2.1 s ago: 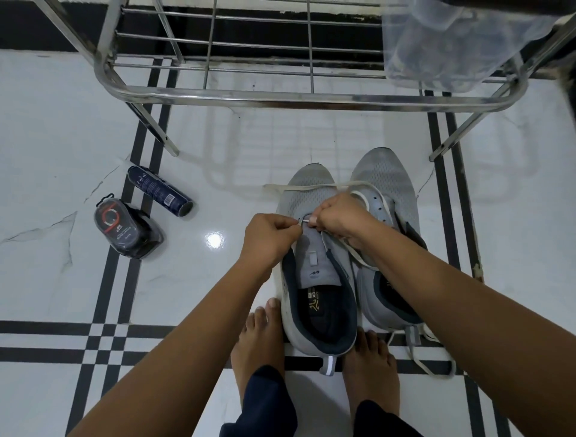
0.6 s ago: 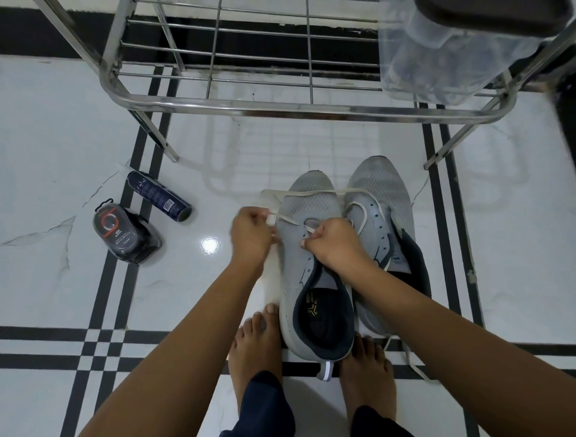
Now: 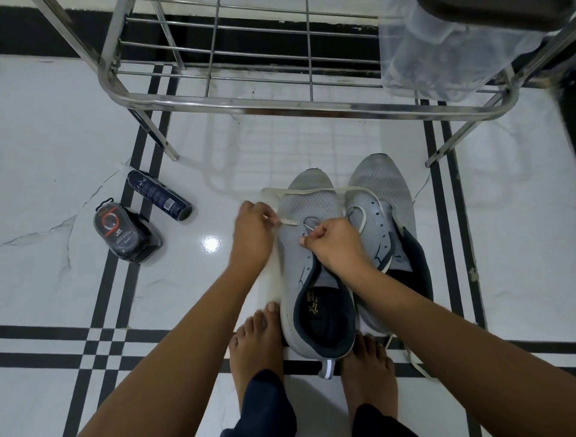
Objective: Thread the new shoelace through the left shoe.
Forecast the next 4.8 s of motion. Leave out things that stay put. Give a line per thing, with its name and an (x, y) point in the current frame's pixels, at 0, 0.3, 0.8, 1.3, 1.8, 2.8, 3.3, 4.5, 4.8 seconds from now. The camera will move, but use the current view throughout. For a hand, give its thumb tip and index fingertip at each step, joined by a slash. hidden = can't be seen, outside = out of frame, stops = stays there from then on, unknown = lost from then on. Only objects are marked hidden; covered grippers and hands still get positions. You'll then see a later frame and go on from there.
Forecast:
cream flat shoelace: (311, 225) (308, 226) (307, 226) (306, 225) (302, 226) (304, 225) (304, 219) (456, 8) hidden
left hand: (269, 216)/(273, 217) (297, 221)/(294, 218) (294, 221)/(290, 206) (281, 228)/(276, 213) (270, 222)/(263, 207) (282, 211)/(274, 210) (297, 222)/(289, 219) unknown
right hand: (299, 237)/(310, 245) (299, 237)/(308, 245) (300, 236)/(308, 247) (304, 236)/(312, 245) (300, 238)/(309, 247) (319, 225)/(327, 238) (303, 216)/(305, 219) unknown

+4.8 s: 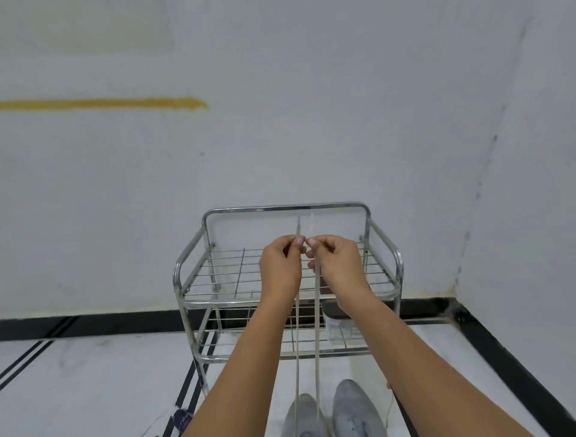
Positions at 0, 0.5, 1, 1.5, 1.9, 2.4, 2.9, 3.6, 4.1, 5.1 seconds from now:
cream flat shoelace: (308, 329) (307, 326) (303, 325) (304, 325) (304, 324) (308, 344) (310, 427) outside stops
grey mesh sneaker: (306, 421) (306, 421) (306, 421) (306, 421) (306, 421) (306, 421) (306, 421) outside outside outside
left hand: (298, 235)/(306, 237) (300, 229)/(300, 225) (301, 225)/(303, 220) (302, 221)/(303, 218) (303, 221)/(304, 218) (294, 244)/(295, 243) (274, 379)/(281, 370) outside outside (282, 432)/(284, 432)
right hand: (308, 236)/(302, 242) (307, 228)/(301, 228) (304, 224)/(300, 220) (305, 221)/(301, 218) (306, 222)/(303, 218) (311, 243)/(308, 245) (311, 399)/(308, 402) outside outside outside

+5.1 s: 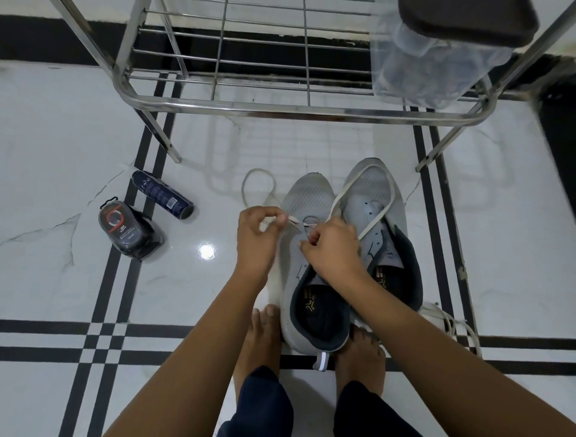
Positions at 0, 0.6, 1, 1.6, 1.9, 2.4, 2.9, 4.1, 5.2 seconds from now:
cream flat shoelace: (306, 224) (299, 223) (311, 230) (290, 219) (287, 219) (291, 220) (309, 237) (302, 231) (313, 226)
left hand: (279, 213)/(284, 214) (256, 197)/(256, 203) (298, 228)/(298, 232) (297, 237)/(290, 240) (286, 246)/(283, 249) (300, 219)/(291, 216) (316, 228)/(319, 222) (285, 208)/(275, 191) (312, 221)/(313, 222)
right hand: (301, 237)/(307, 244) (307, 239)/(310, 245) (307, 239)/(308, 254) (305, 238)/(305, 249) (305, 239)/(304, 247) (304, 212)/(311, 231) (315, 230)/(315, 241) (333, 225)/(327, 238) (323, 232)/(330, 232)

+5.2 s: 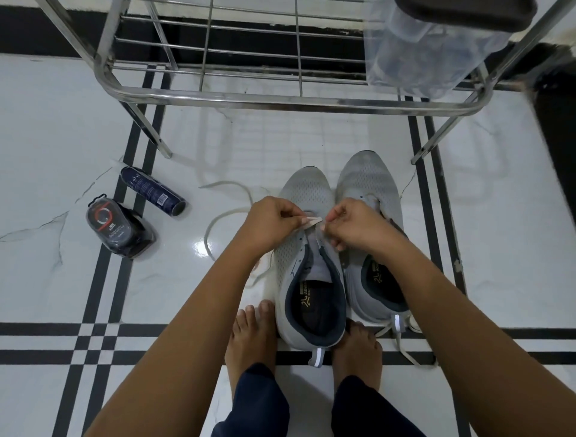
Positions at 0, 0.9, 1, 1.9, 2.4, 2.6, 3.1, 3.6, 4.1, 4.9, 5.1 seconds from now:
cream flat shoelace: (308, 221) (267, 212) (264, 214) (293, 231) (306, 230) (307, 230) (309, 230) (310, 226) (312, 232) (317, 231) (323, 234)
left hand: (306, 215)/(307, 216) (319, 222)/(319, 226) (326, 220)/(317, 219) (330, 267)/(326, 264) (330, 266)/(326, 262) (330, 266)/(325, 262) (325, 265)/(325, 263) (301, 234)/(291, 240) (309, 226)/(309, 228) (290, 207)/(293, 216) (315, 218)/(315, 216)
right hand: (318, 226)/(325, 226) (325, 225)/(323, 230) (327, 225)/(323, 234) (333, 203)/(330, 211) (342, 194)/(346, 202) (325, 223)/(338, 227) (338, 257)/(337, 258) (321, 217)/(327, 229) (310, 233)/(315, 243) (347, 234)/(343, 248) (333, 228)/(328, 243)

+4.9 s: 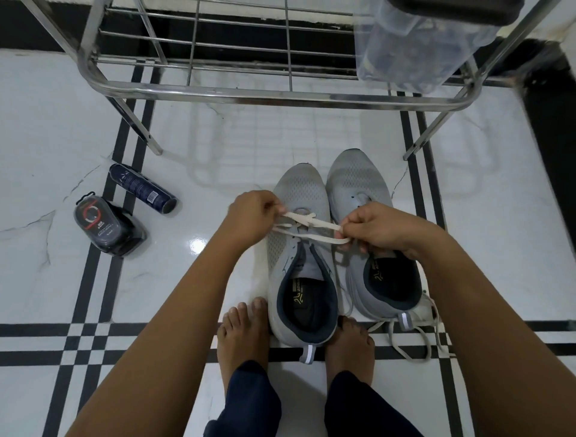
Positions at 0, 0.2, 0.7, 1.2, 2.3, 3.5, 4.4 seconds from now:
cream flat shoelace: (309, 227) (315, 230) (313, 224) (310, 222) (314, 224) (317, 235) (320, 239)
left hand: (282, 203)/(285, 212) (307, 214)/(307, 212) (310, 219)/(305, 201) (314, 228)/(314, 220) (317, 231)/(313, 228) (316, 264)/(314, 263) (319, 262)/(314, 261)
right hand: (339, 230)/(335, 244) (325, 223)/(319, 239) (314, 220)/(310, 235) (309, 219)/(308, 232) (322, 232)/(322, 235) (319, 237)/(336, 246) (325, 230)/(327, 224)

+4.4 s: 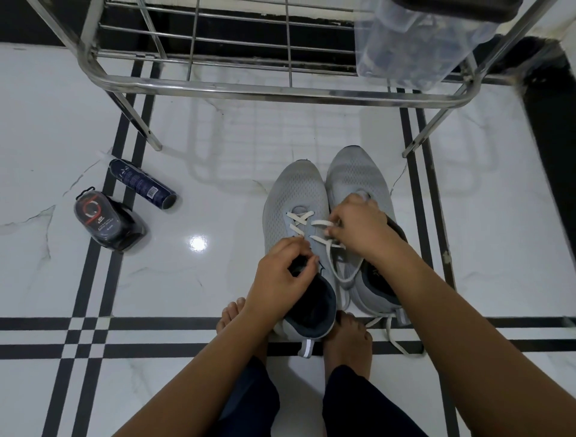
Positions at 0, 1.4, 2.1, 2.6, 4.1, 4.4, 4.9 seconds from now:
cream flat shoelace: (320, 236) (311, 228) (318, 224) (324, 236) (307, 224) stops
left hand: (318, 258)/(314, 257) (280, 212)/(287, 230) (293, 218)/(297, 236) (301, 217)/(301, 233) (280, 235)/(288, 232) (286, 233)/(288, 236) (237, 225)/(241, 221)
right hand: (324, 227)/(327, 221) (306, 225)/(305, 223) (305, 240)/(310, 227) (298, 228)/(295, 216) (302, 229)/(299, 232) (295, 229)/(294, 233) (293, 237)/(304, 250)

